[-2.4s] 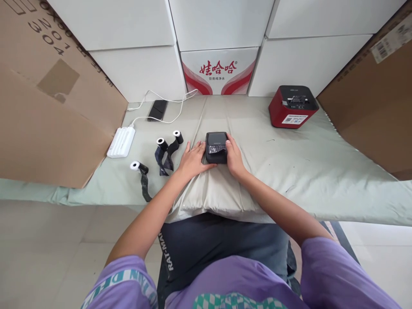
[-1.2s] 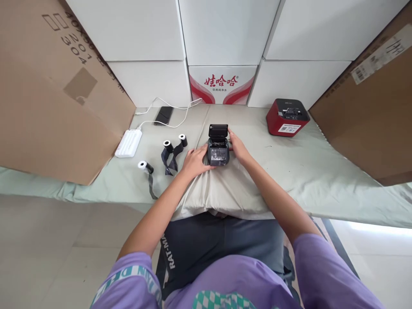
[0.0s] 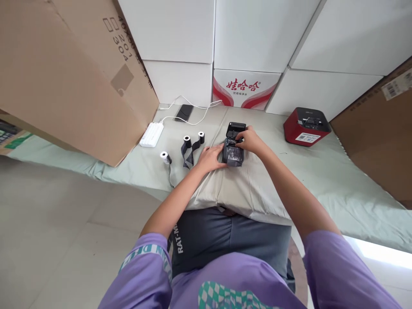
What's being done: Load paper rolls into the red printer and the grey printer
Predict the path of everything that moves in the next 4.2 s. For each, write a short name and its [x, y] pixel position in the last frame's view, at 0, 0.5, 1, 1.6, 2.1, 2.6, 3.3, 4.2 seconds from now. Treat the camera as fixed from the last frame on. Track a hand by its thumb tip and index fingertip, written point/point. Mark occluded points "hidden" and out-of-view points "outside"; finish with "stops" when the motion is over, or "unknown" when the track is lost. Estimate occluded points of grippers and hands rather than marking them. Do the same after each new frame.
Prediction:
white paper roll with dark tail: [165, 157] [165, 157] [165, 157] [164, 155] [234, 126] [235, 142] [233, 145] hidden
thin black paper roll: [236, 142] [227, 104] [169, 138] [171, 144] [172, 148] stops
right hand: [235, 145]/[235, 141] [223, 104]/[227, 98] [171, 140]/[165, 134] [164, 160]/[163, 154] [229, 131]/[232, 124] [236, 144]/[235, 140] [242, 135]/[241, 133] [237, 146]/[238, 136]

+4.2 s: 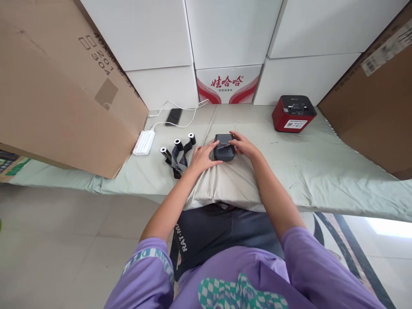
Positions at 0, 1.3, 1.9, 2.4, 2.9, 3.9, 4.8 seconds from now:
grey portable printer: [224, 148] [301, 151] stops
red printer: [294, 114] [298, 112] [258, 116] [230, 137] stops
left hand: [221, 161]/[220, 141] [294, 116]/[279, 112] [245, 122]/[248, 122] [220, 140]/[220, 135] [223, 146]/[216, 139] [217, 138]/[218, 143] [225, 134]/[227, 134]
right hand: [227, 141]/[228, 131] [308, 115]/[306, 114] [263, 128]/[268, 110] [233, 149]/[239, 135] [232, 151]/[241, 135] [234, 151]/[241, 138] [238, 146]/[240, 137]

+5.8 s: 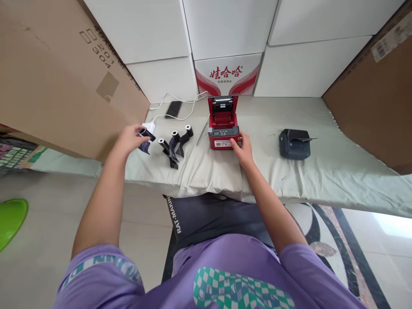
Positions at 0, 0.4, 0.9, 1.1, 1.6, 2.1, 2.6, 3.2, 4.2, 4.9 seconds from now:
black paper roll: [189, 130] [189, 130] [189, 128] [188, 125] [209, 117] [217, 120] [224, 122] [226, 122] [222, 122] [222, 127]
black paper roll with wide core: [147, 136] [152, 145] stops
left hand: [149, 138]/[147, 130] [157, 149]/[153, 141] [191, 133]/[192, 126] [192, 130]/[191, 124] [210, 123]/[214, 115] unknown
right hand: [230, 138]/[235, 131] [230, 138]/[235, 131] [230, 138]/[235, 131] [230, 138]/[235, 131] [230, 139]/[235, 131] [230, 138]/[235, 131] [229, 139]/[234, 131] [232, 129]/[233, 116] [232, 124]/[225, 121] [233, 114]/[229, 109]

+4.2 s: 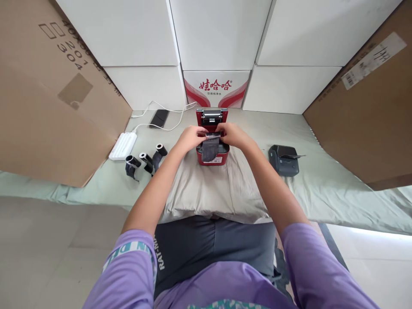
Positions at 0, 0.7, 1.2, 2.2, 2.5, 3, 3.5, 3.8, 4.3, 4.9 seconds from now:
red printer: [212, 146] [212, 146] [213, 143] [212, 144] [212, 144] [212, 145] [214, 145] [218, 142] [263, 112] [266, 117]
left hand: [208, 139]/[210, 134] [207, 142]/[211, 139] [219, 154]/[222, 151] [200, 138]/[201, 129] [200, 139]/[201, 129] [201, 139]/[204, 129] [198, 142]/[204, 140] [205, 141]/[209, 138] [252, 111]/[250, 108] [253, 127]/[249, 122]
right hand: [222, 139]/[215, 136] [224, 129]/[219, 124] [220, 118]/[223, 107] [224, 138]/[227, 127] [224, 138]/[224, 128] [227, 143]/[227, 132] [214, 159]/[224, 138] [223, 156]/[226, 140] [264, 126]/[270, 119] [291, 129]/[291, 127]

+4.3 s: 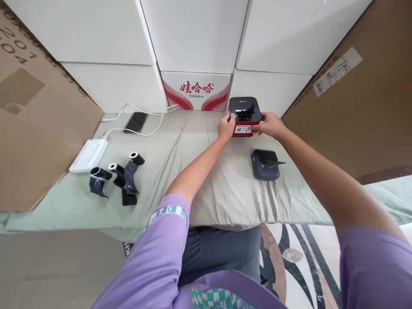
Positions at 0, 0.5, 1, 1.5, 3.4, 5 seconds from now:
grey portable printer: [265, 165] [265, 165] [247, 159] [195, 160] stops
left hand: [234, 115]/[233, 112] [236, 131]/[232, 126] [241, 164]/[240, 145] [196, 169]/[188, 147] [195, 174]/[189, 153] [196, 174]/[190, 155]
right hand: [246, 131]/[251, 123] [271, 133]/[271, 131] [267, 145]/[250, 144] [207, 146]/[200, 144] [205, 140]/[201, 136] unknown

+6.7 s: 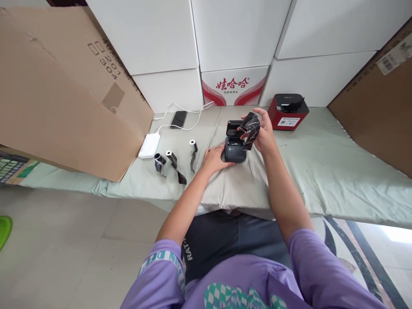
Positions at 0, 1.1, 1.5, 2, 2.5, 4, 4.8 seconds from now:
grey portable printer: [236, 149] [235, 149] [235, 150] [234, 149] [234, 149] [273, 144] [293, 153]
black paper roll: [252, 123] [237, 138] [235, 140] hidden hidden hidden hidden
left hand: [234, 164]/[228, 142] [232, 163]/[227, 143] [233, 164]/[227, 143] [232, 164]/[227, 143] [233, 160]/[227, 137] [272, 164]/[265, 134] [276, 115]/[268, 114]
right hand: [248, 118]/[251, 111] [234, 141]/[230, 135] [236, 138]/[233, 134] [241, 133]/[239, 130] [237, 141]/[234, 135] [285, 126]/[276, 128] [302, 116]/[304, 110]

